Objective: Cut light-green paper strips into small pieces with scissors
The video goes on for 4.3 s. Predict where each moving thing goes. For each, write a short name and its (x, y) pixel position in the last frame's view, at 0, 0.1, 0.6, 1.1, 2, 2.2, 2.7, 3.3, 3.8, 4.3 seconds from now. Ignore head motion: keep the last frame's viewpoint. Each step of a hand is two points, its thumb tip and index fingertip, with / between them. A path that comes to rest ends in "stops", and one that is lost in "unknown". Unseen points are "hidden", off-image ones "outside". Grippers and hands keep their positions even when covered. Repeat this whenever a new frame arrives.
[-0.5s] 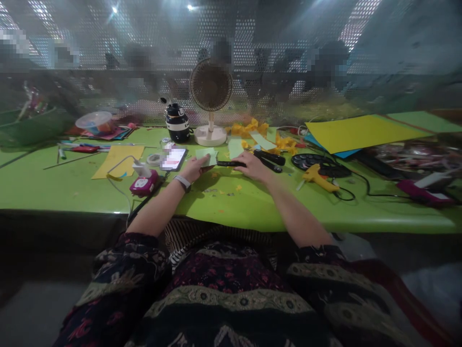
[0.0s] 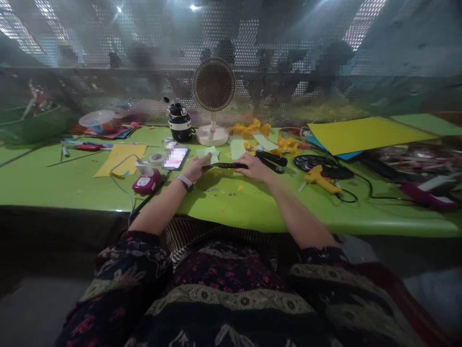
yellow and black utility knife: (233, 166) (232, 166) (234, 167) (234, 167) (222, 182) (220, 185) (215, 188) (225, 187) stops
left hand: (212, 154)/(209, 155) (213, 154)/(210, 155) (211, 157)/(211, 157) (210, 155)/(212, 157) (203, 152)/(201, 154) (208, 149)/(204, 151) (211, 151)/(204, 146) (221, 166)/(221, 161) (222, 163)/(219, 156) (220, 162)/(217, 152)
right hand: (234, 170)/(228, 165) (234, 170)/(228, 165) (236, 171)/(230, 166) (235, 172)/(229, 167) (229, 184)/(222, 182) (228, 187)/(222, 185) (225, 184)/(224, 179) (236, 161)/(238, 152) (246, 161)/(238, 153) (249, 160)/(239, 151)

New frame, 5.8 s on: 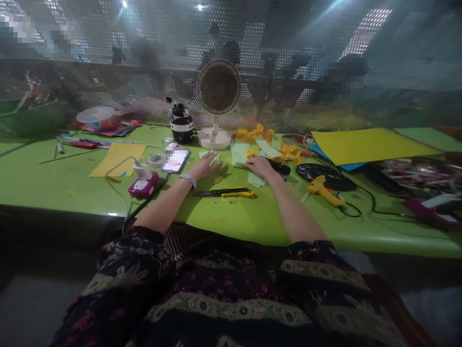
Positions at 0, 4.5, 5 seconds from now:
light-green paper strip: (240, 154) (227, 167) (228, 167)
left hand: (220, 164)/(218, 154) (226, 162)/(223, 164) (226, 163)/(223, 165)

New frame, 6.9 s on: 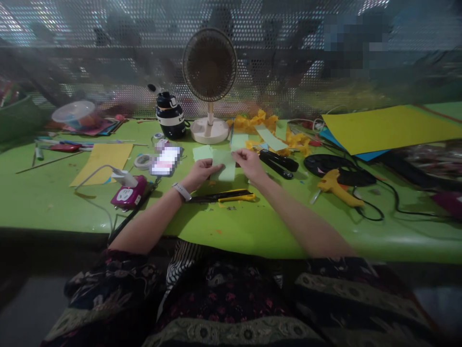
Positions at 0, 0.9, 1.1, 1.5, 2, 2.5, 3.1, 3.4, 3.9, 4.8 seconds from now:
yellow and black utility knife: (224, 197) (224, 197) (224, 197) (224, 197) (224, 197) (224, 197) (224, 197) (224, 197) (224, 197) (248, 194)
light-green paper strip: (224, 165) (224, 164) (224, 164) (222, 159) (221, 158) (220, 156) (215, 156) (219, 159) (223, 165) (218, 176)
left hand: (226, 167)/(223, 166) (227, 166)/(224, 166) (227, 166)/(224, 166) (224, 164)/(222, 162) (224, 174)/(222, 168) (221, 176)/(221, 166) (215, 174)/(216, 160) (218, 177)/(220, 163) (201, 166)/(202, 154) (214, 184)/(219, 173)
right hand: (227, 149)/(233, 158) (228, 148)/(233, 157) (228, 147)/(233, 156) (222, 154)/(233, 163) (222, 154)/(232, 165) (220, 175)/(227, 176) (226, 173)/(229, 175) (220, 178)/(225, 178) (224, 179)/(227, 177) (250, 198)/(251, 195)

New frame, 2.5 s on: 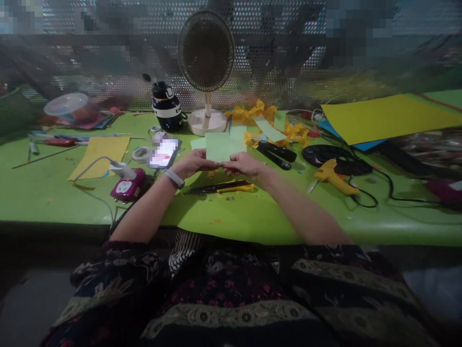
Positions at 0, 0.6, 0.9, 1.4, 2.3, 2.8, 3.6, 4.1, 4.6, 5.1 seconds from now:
yellow and black utility knife: (223, 187) (223, 187) (223, 187) (223, 187) (246, 184) (258, 176) (257, 177) (257, 176) (257, 176) (249, 176)
light-green paper strip: (218, 147) (213, 148) (217, 150) (221, 156) (216, 168) stops
left hand: (219, 167)/(220, 158) (213, 166)/(214, 152) (217, 169)/(218, 155) (199, 158)/(200, 147) (213, 176)/(217, 165) (218, 176)/(218, 162) stops
right hand: (219, 166)/(225, 168) (224, 164)/(227, 167) (218, 170)/(223, 170) (222, 170)/(225, 169) (249, 189)/(250, 186) (264, 182)/(262, 179) (264, 182)/(261, 179) (264, 181)/(262, 179) (263, 181)/(261, 179) (253, 182)/(251, 180)

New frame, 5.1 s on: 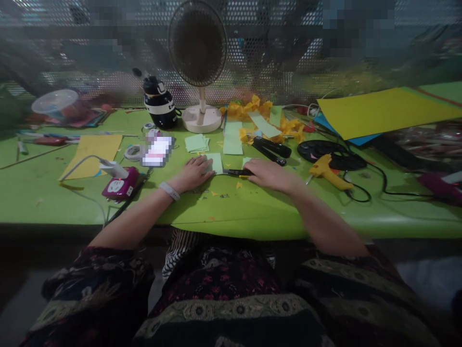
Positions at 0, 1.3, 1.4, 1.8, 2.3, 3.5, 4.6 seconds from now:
yellow and black utility knife: (244, 173) (243, 172) (242, 172) (243, 173) (239, 176) (231, 178) (255, 168)
left hand: (213, 172)/(212, 160) (215, 172)/(213, 159) (215, 172)/(212, 159) (215, 172)/(212, 159) (208, 166)/(210, 158) (208, 166)/(209, 158) (213, 169)/(213, 169)
right hand: (248, 178)/(246, 177) (247, 175)/(242, 175) (247, 176)/(242, 176) (249, 178)/(244, 178) (243, 181)/(240, 180) (234, 183)/(230, 183) (220, 175)/(216, 167)

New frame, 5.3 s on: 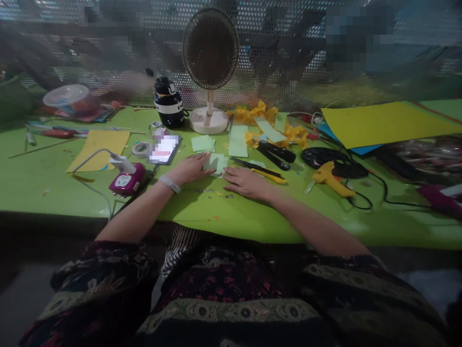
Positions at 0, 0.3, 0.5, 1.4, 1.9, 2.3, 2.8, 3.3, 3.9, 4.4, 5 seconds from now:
light-green paper strip: (217, 165) (217, 166) (217, 166) (221, 165) (228, 165) (182, 160) (181, 167) stops
light-green paper strip: (238, 141) (238, 141) (238, 141) (238, 141) (238, 141) (238, 141) (238, 141) (238, 139) (246, 128) (210, 158) (221, 155)
left hand: (213, 170)/(212, 155) (213, 169)/(210, 152) (212, 170)/(210, 148) (220, 173)/(221, 157) (223, 164)/(222, 159) (183, 158)/(179, 151) (185, 164)/(177, 157) (192, 154)/(186, 151) (209, 144)/(210, 154) (211, 149)/(212, 154) (222, 165)/(225, 154)
right hand: (224, 188)/(219, 177) (225, 190)/(219, 179) (226, 190)/(218, 180) (226, 172)/(230, 170) (229, 167)/(236, 172) (236, 167)/(236, 169) (248, 153)/(246, 153) (245, 152)/(245, 157) (250, 128)/(249, 132) (211, 184)/(211, 187) (221, 163)/(226, 149)

